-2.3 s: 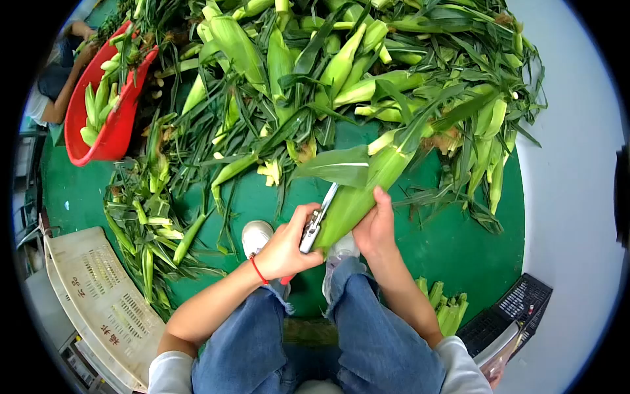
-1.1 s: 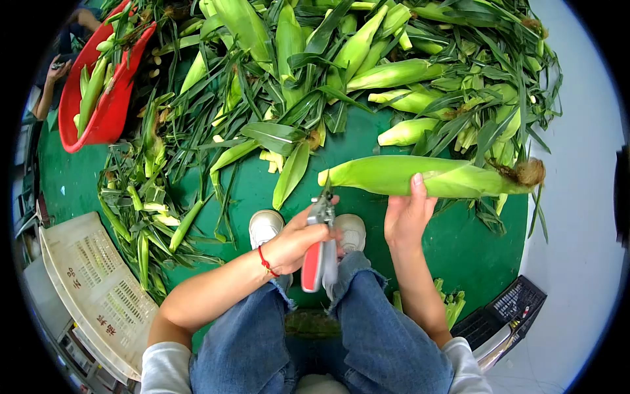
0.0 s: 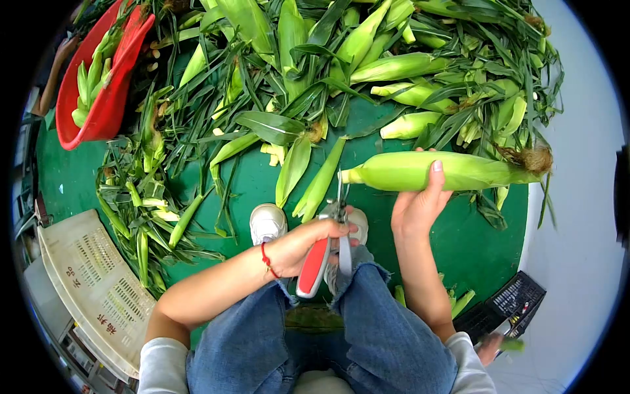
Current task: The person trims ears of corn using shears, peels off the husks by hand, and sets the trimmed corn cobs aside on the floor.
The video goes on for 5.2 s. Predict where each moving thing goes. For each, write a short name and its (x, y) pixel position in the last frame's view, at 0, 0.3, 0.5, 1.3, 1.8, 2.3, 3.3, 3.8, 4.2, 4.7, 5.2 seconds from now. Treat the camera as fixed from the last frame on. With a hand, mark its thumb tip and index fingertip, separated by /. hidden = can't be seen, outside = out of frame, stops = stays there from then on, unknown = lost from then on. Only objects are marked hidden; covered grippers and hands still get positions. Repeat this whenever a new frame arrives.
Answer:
red-handled pruning shears: (335, 225) (317, 222) (324, 198) (289, 165) (273, 184) (298, 185) (295, 209) (298, 193) (283, 186) (305, 237) (312, 217)
ear of corn with brown silk: (433, 171) (419, 159) (387, 169) (368, 211) (434, 305) hidden hidden hidden hidden hidden hidden
large green ear of corn: (413, 125) (413, 125) (413, 125) (413, 125) (413, 125) (421, 138) (412, 176) (389, 174) (380, 187) (427, 164) (412, 159)
green corn husk leaf: hidden hidden hidden hidden hidden hidden hidden hidden (343, 172) (308, 181) (308, 181)
left hand: (344, 228)/(353, 212) (329, 231)/(337, 205) (326, 222)/(327, 161) (304, 166)/(299, 154) (276, 190)/(290, 174) (313, 192)/(314, 179) (319, 242)/(306, 202) (317, 222)/(306, 184) (297, 208)/(299, 180) (319, 257)/(326, 221) (323, 242)/(329, 206)
right hand: (436, 163)/(446, 154) (404, 161)/(423, 143) (377, 194)/(396, 160) (380, 192)/(354, 207) (431, 295)/(445, 278) (419, 133)/(415, 135) (391, 191)/(387, 160) (398, 165)/(402, 157) (408, 183)/(385, 161) (434, 158)/(445, 150) (385, 174)/(410, 147)

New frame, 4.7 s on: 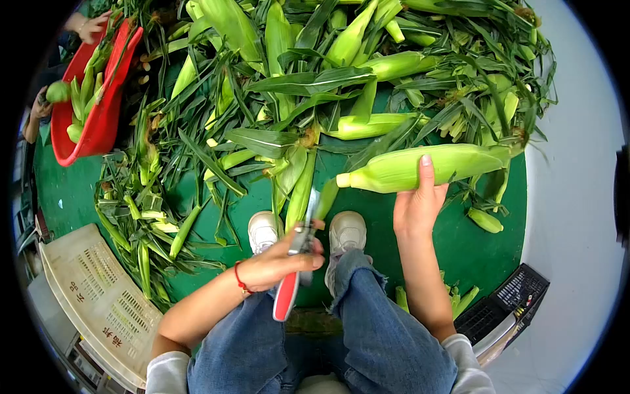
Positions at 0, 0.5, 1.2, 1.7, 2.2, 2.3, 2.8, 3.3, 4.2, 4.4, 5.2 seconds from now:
red-handled pruning shears: (301, 244) (308, 224) (289, 210) (293, 227) (300, 217) (300, 220) (298, 211) (267, 186) (273, 168) (269, 173) (251, 164)
large green ear of corn: (418, 167) (403, 164) (348, 201) (363, 211) (352, 206) (352, 208) (349, 206) (335, 209) (330, 209) (312, 203) (302, 181)
left hand: (316, 264)/(322, 227) (319, 249)/(324, 213) (283, 225)/(285, 201) (288, 246)/(298, 183) (290, 239)/(292, 184) (294, 244)/(293, 191) (280, 229)/(288, 186) (297, 203)/(288, 163) (301, 184)/(294, 149) (291, 187)/(289, 154) (262, 169)/(272, 133)
right hand: (427, 160)/(438, 150) (378, 179)/(403, 149) (373, 233)/(372, 189) (368, 239)/(369, 194) (368, 231)/(369, 190) (369, 231)/(368, 189) (372, 232)/(370, 193) (351, 230)/(356, 190) (333, 235)/(345, 195) (320, 225)/(341, 187) (352, 131)/(333, 144)

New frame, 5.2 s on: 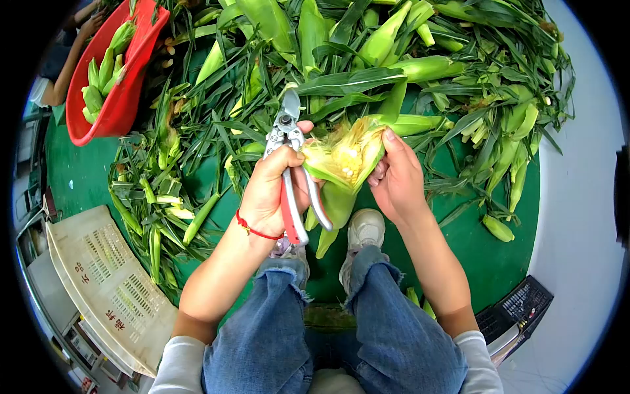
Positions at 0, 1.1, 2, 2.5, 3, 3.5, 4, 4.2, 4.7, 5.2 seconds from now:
red-handled pruning shears: (286, 153) (335, 201) (341, 201) (310, 177) (306, 195) (313, 178) (318, 219) (326, 215) (331, 216) (346, 196)
large green ear of corn: (345, 172) (395, 165) (369, 180) (357, 199) (376, 198) (352, 218) (378, 206) (375, 210) (380, 217) (411, 241)
left hand: (299, 158)/(310, 124) (319, 231)/(325, 184) (324, 229)/(327, 188) (291, 189)/(290, 168) (337, 215)/(322, 184) (342, 191)/(326, 156) (314, 241)/(332, 176) (314, 241)/(341, 177) (319, 238)/(334, 185) (347, 208)/(358, 190)
right hand: (390, 128)/(371, 139) (403, 159)/(400, 151) (370, 182)/(381, 184) (368, 187)/(379, 191) (391, 190)/(386, 184) (339, 216)/(342, 193) (363, 206)/(366, 183) (357, 211)/(359, 190) (354, 210)/(356, 194) (397, 228)/(409, 228)

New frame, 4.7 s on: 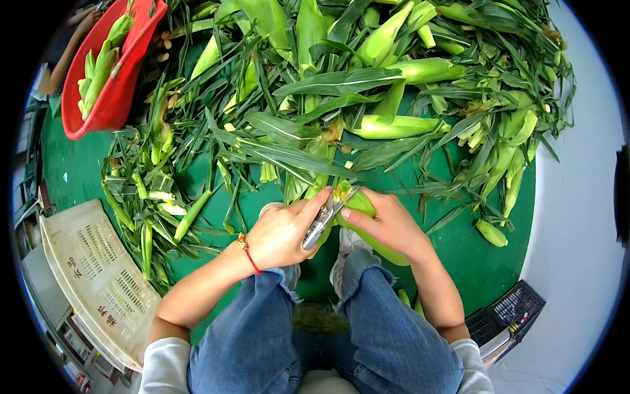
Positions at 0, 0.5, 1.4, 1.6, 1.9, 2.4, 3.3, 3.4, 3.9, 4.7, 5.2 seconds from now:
red-handled pruning shears: (322, 219) (338, 198) (148, 221) (162, 223) (190, 230) (240, 227) (348, 233) (339, 227) (310, 239) (331, 215) (312, 203)
large green ear of corn: (372, 222) (403, 246) (439, 319) (440, 301) (440, 301) (440, 301) hidden hidden hidden hidden hidden
small trimmed corn cob: (491, 233) (491, 233) (491, 233) (491, 233) (493, 233) (470, 266) stops
green ear of corn with long stalk: hidden hidden (495, 163) (495, 163) (495, 163) (495, 163) (400, 201) (391, 190) (419, 186) (392, 180) (365, 189)
left hand: (310, 240)/(326, 188) (338, 211)/(351, 192) (152, 236)/(145, 203) (165, 242)/(158, 206) (192, 251)/(192, 218) (237, 241)/(246, 216) (359, 263)/(365, 230) (353, 253)/(355, 224) (317, 253)/(329, 219) (336, 238)/(337, 182) (313, 224)/(329, 171)
right hand: (346, 214)/(349, 197) (389, 232)/(402, 232) (432, 311)/(443, 308) (455, 285)/(464, 280) (481, 232)/(490, 221) (493, 184)/(499, 186) (450, 205)/(474, 182) (447, 202)/(445, 186) (453, 189)/(452, 170) (397, 182)/(397, 162) (372, 219)/(384, 179)

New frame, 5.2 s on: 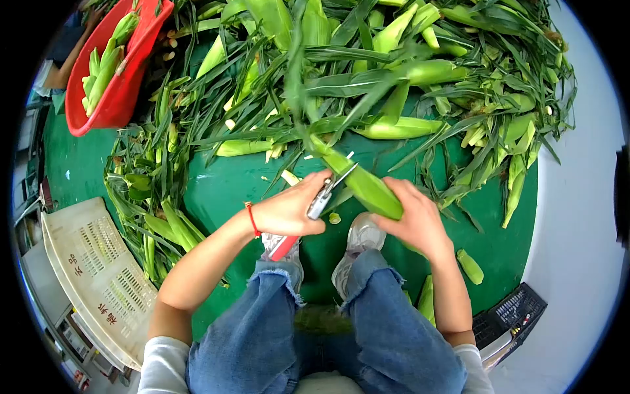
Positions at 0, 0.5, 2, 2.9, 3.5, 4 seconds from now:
red-handled pruning shears: (318, 202) (311, 182) (341, 202) (310, 215) (313, 223) (333, 236)
green ear of corn with long stalk: (369, 190) (377, 215) (364, 222) hidden hidden hidden
pale green ear of corn: (515, 192) (515, 192) (515, 192) (511, 193) (464, 208) (457, 155)
left hand: (319, 223)/(335, 170) (339, 198)/(332, 162) (352, 220)/(350, 189) (325, 220)/(317, 199) (330, 224)/(324, 201) (342, 254)/(350, 218)
right hand: (378, 218)/(390, 179) (371, 225)/(374, 189) (356, 254)/(372, 200) (489, 210)/(492, 212) (460, 202)/(454, 204) (496, 169)/(475, 137)

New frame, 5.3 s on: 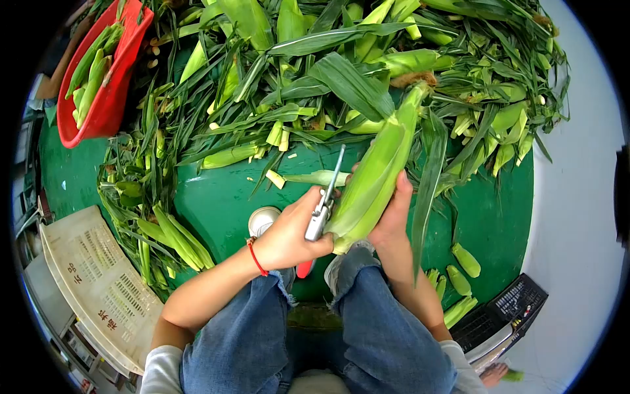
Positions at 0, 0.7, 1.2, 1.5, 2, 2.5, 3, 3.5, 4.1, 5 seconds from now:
red-handled pruning shears: (320, 217) (318, 210) (314, 219) (312, 226) (235, 222) (306, 189) (268, 193) (292, 203) (313, 197) (281, 153)
pale green ear of corn: (376, 177) (383, 182) (373, 193) (370, 199) (392, 168) (352, 171) (372, 187) (446, 248) (371, 213) (326, 167)
curled corn husk with leaf: hidden hidden (348, 237) (343, 243) (188, 107) stops
left hand: (332, 239)/(334, 195) (331, 236)/(336, 196) (332, 249)/(340, 204) (328, 258)/(339, 207) (237, 205)/(239, 190) (316, 210)/(317, 152) (274, 208)/(266, 167) (299, 225)/(314, 188) (331, 218)/(335, 176) (309, 168)/(303, 127)
right hand: (402, 169)/(371, 149) (417, 169)/(386, 145) (395, 169)/(361, 149) (384, 172)/(352, 155) (420, 161)/(385, 144) (356, 199)/(375, 166) (366, 212)/(374, 171) (424, 257)/(446, 237) (352, 228)/(362, 194) (336, 173)/(346, 183)

